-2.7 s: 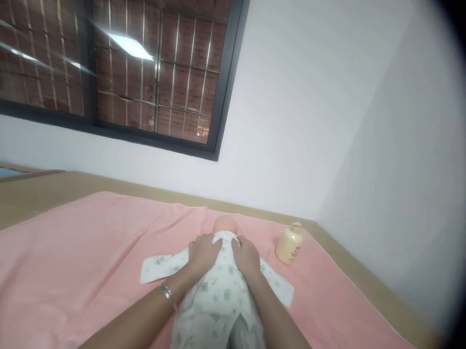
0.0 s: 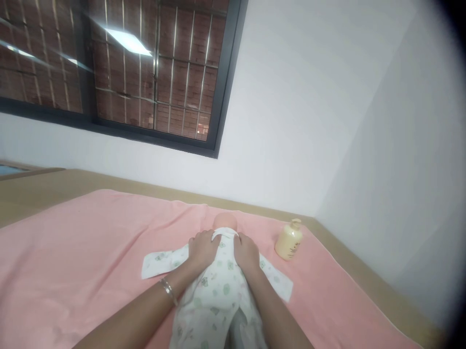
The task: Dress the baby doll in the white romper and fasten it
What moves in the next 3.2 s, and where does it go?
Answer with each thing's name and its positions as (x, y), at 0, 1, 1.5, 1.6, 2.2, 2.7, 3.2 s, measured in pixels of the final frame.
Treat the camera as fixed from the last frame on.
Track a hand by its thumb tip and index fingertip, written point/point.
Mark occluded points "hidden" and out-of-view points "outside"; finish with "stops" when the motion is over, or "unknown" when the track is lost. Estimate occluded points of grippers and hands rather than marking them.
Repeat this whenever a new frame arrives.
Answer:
right hand: (238, 235)/(234, 243) (240, 234)/(234, 244) (240, 235)/(235, 246) (240, 236)/(235, 246) (240, 238)/(234, 246) (239, 239)/(234, 245) (232, 246)/(232, 246)

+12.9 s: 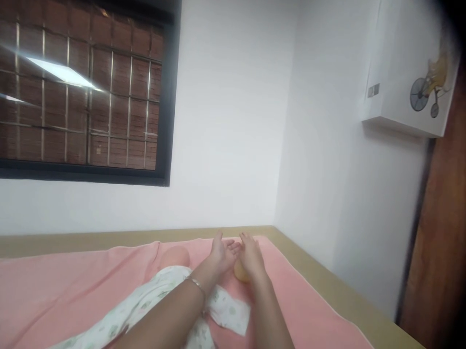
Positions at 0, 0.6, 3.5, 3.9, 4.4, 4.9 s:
baby doll in white patterned romper: (149, 310) (149, 310) (149, 310) (149, 334) (145, 338) (144, 338)
left hand: (222, 231)/(234, 242) (224, 228)/(235, 239) outside/(173, 344) outside/(183, 344) outside outside

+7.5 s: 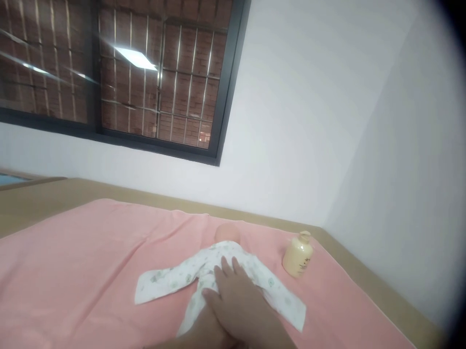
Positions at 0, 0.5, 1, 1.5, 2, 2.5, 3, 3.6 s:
baby doll in white patterned romper: (221, 293) (222, 293) (222, 293) (220, 291) (223, 278) (222, 295) (226, 303) (222, 305)
left hand: (245, 322)/(261, 318) (251, 317)/(263, 314) (248, 342)/(254, 325) (216, 249)/(218, 254) (221, 245)/(214, 253) (222, 245)/(216, 253) (230, 250)/(219, 254) (227, 247)/(218, 253)
right hand: (211, 284)/(216, 263) (210, 282)/(215, 264) (211, 283)/(216, 270) (233, 249)/(235, 256) (231, 243)/(233, 254) (232, 248)/(235, 259) (238, 247)/(237, 260) (235, 256)/(235, 261)

